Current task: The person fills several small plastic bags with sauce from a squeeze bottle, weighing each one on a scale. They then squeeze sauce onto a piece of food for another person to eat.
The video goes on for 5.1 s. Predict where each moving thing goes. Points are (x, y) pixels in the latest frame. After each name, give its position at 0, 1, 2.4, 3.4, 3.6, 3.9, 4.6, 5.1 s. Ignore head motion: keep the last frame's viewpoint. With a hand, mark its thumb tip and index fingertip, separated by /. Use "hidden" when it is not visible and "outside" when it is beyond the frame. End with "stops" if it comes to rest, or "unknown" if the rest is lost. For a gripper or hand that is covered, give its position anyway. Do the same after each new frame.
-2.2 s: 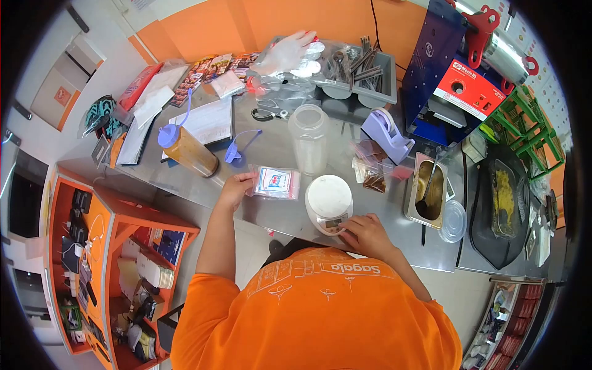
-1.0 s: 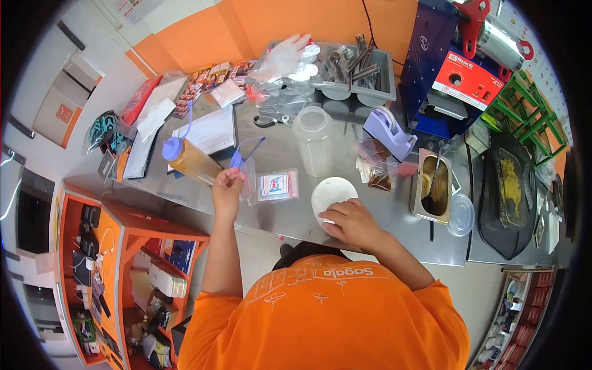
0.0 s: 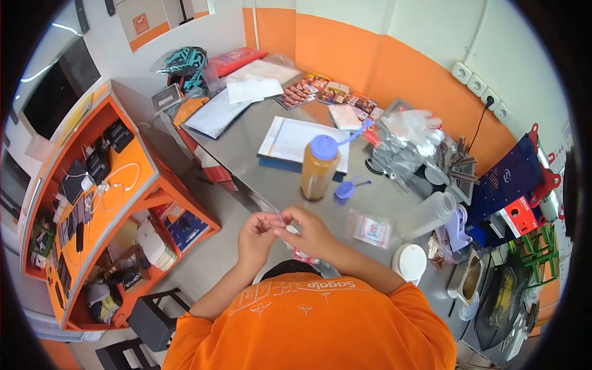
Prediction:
sauce squeeze bottle with purple cap: (318, 170) (318, 170) (318, 170) (266, 123) (253, 111) (249, 100) (239, 98) (296, 166)
small clear zip bag: (282, 223) (231, 216) (224, 193) (233, 188) (230, 190) (223, 186) (217, 184) (218, 181)
left hand: (281, 228)/(277, 219) (227, 222)/(221, 225) (231, 191)/(222, 175) (246, 196)/(236, 174) (244, 194)/(232, 166) (239, 191)/(225, 161) (236, 187)/(224, 158) (235, 184)/(220, 171)
right hand: (277, 232)/(284, 221) (236, 219)/(238, 214) (280, 194)/(297, 171) (277, 123)/(243, 125) (259, 118)/(223, 128) (250, 111)/(218, 124) (234, 115)/(213, 113) (286, 196)/(303, 159)

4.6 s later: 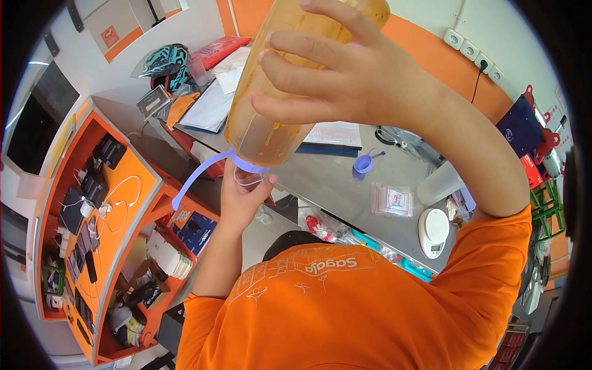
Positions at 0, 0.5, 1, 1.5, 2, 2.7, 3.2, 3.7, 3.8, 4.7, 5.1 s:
sauce squeeze bottle with purple cap: (291, 74) (319, 147) (338, 154) stops
small clear zip bag: (250, 179) (249, 175) (366, 202) (470, 253) (512, 299) (516, 307) (514, 316) (529, 296) (532, 285) (496, 219) (476, 206)
left hand: (273, 178)/(252, 149) (268, 176)/(249, 163) (354, 202)/(340, 175) (445, 221)/(447, 216) (499, 270)/(495, 268) (506, 281)/(504, 276) (504, 298)/(501, 295) (513, 279)/(514, 276) (514, 268)/(514, 265) (465, 238)/(465, 224) (385, 244)/(383, 236)
right hand: (286, 95)/(269, 92) (314, 179)/(325, 139) (350, 216)/(370, 189) (463, 252)/(463, 247) (503, 290)/(505, 291) (510, 301)/(511, 299) (509, 307)/(510, 305) (518, 290)/(519, 289) (520, 283)/(522, 280) (490, 220)/(488, 217) (411, 239)/(409, 227)

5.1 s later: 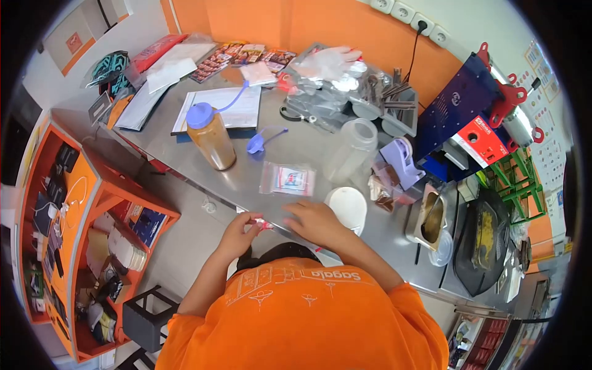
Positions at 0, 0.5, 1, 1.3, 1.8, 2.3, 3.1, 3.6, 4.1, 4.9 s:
sauce squeeze bottle with purple cap: (212, 139) (212, 139) (212, 139) (212, 139) (212, 139) (212, 139) (212, 139) (212, 139) (215, 132) (121, 71)
small clear zip bag: hidden (250, 164) (193, 164) (181, 174) (189, 179) (179, 181) (168, 173) (173, 175) (156, 161) (139, 145)
left hand: (263, 227)/(263, 218) (222, 177)/(227, 165) (185, 183)/(183, 183) (181, 190)/(177, 191) (185, 188)/(183, 186) (187, 191)/(177, 170) (158, 178)/(157, 153) (175, 181)/(166, 157) (164, 163)/(152, 153) (150, 144)/(143, 120)
right hand: (290, 222)/(288, 208) (252, 168)/(253, 167) (179, 188)/(184, 181) (179, 186)/(184, 185) (190, 186)/(196, 185) (180, 183)/(187, 176) (173, 187)/(173, 165) (170, 180)/(174, 170) (196, 149)/(229, 126) (127, 72)/(91, 99)

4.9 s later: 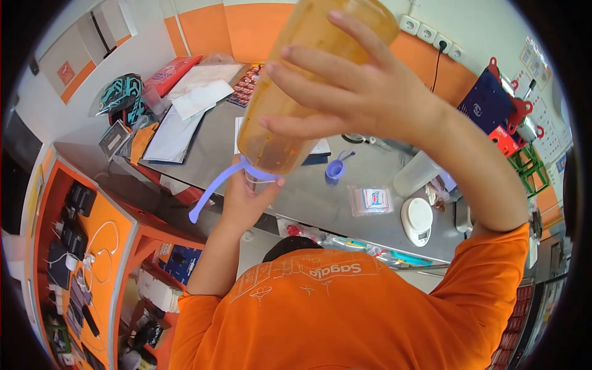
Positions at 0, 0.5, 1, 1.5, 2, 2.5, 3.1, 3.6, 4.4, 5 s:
sauce squeeze bottle with purple cap: (310, 83) (270, 81) (283, 72) (314, 151) (317, 162) stops
small clear zip bag: (260, 184) (232, 179) (236, 175) (242, 174) (307, 173) (396, 175) (448, 223) (445, 231) (447, 186) (442, 185)
left hand: (281, 181)/(261, 151) (262, 175)/(240, 143) (269, 170)/(243, 133) (266, 171)/(239, 151) (305, 163)/(308, 152) (419, 162)/(415, 162) (466, 219)/(464, 215) (462, 221)/(462, 220) (400, 213)/(395, 203) (356, 206)/(354, 197)
right hand: (315, 87)/(265, 112) (274, 80)/(249, 87) (279, 68)/(254, 74) (319, 183)/(329, 137) (331, 194)/(341, 159) (445, 181)/(445, 178) (482, 223)/(485, 217) (471, 227)/(473, 226) (467, 196)/(468, 193) (383, 225)/(384, 204)

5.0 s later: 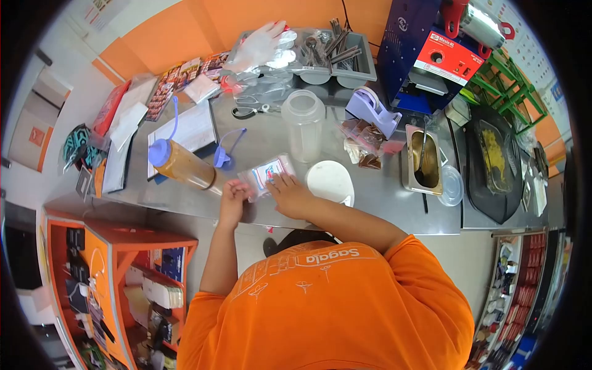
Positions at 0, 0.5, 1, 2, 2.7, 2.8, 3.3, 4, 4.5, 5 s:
small clear zip bag: (247, 185) (252, 182) (253, 180) (202, 225) (163, 216) (162, 221) (172, 214) (177, 218) (189, 217) (193, 207)
left hand: (242, 191)/(239, 181) (252, 182)/(240, 170) (249, 179)/(245, 164) (186, 219)/(189, 214) (168, 231)/(166, 232) (167, 230)/(166, 232) (175, 228)/(171, 221) (178, 232)/(176, 232) (188, 224)/(187, 225) (192, 218)/(189, 217)
right hand: (277, 204)/(268, 182) (273, 212)/(267, 190) (266, 212)/(265, 194) (190, 219)/(171, 191) (158, 228)/(165, 231) (157, 226)/(164, 232) (170, 222)/(176, 227) (173, 228)/(180, 231) (191, 231)/(195, 226) (194, 213)/(195, 206)

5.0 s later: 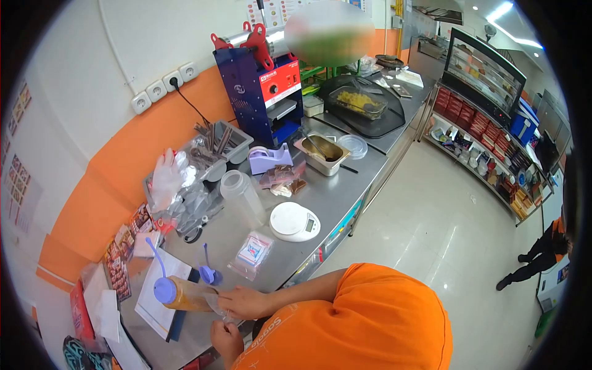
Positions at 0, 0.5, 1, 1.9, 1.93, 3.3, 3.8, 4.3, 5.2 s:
sauce squeeze bottle with purple cap: (187, 295) (187, 295) (187, 295) (175, 300) (174, 303) (122, 304) (189, 268) (189, 222) (261, 269)
small clear zip bag: (223, 313) (214, 328) (183, 353) (181, 352) (178, 350) (172, 349) (170, 344) (186, 328) (183, 346)
left hand: (230, 325)/(226, 326) (222, 322)/(203, 324) (191, 350)/(178, 342) (189, 343)/(172, 344) (188, 342)/(170, 343) (175, 337)/(153, 336) (181, 338)/(164, 337) (194, 321)/(178, 320) (193, 350)/(182, 339)
right hand: (228, 314)/(224, 307) (218, 329)/(216, 326) (218, 325)/(199, 315) (193, 308)/(163, 282) (190, 303)/(159, 285) (119, 308)/(120, 338) (211, 261)/(167, 256) (216, 238)/(175, 204) (281, 271)/(245, 253)

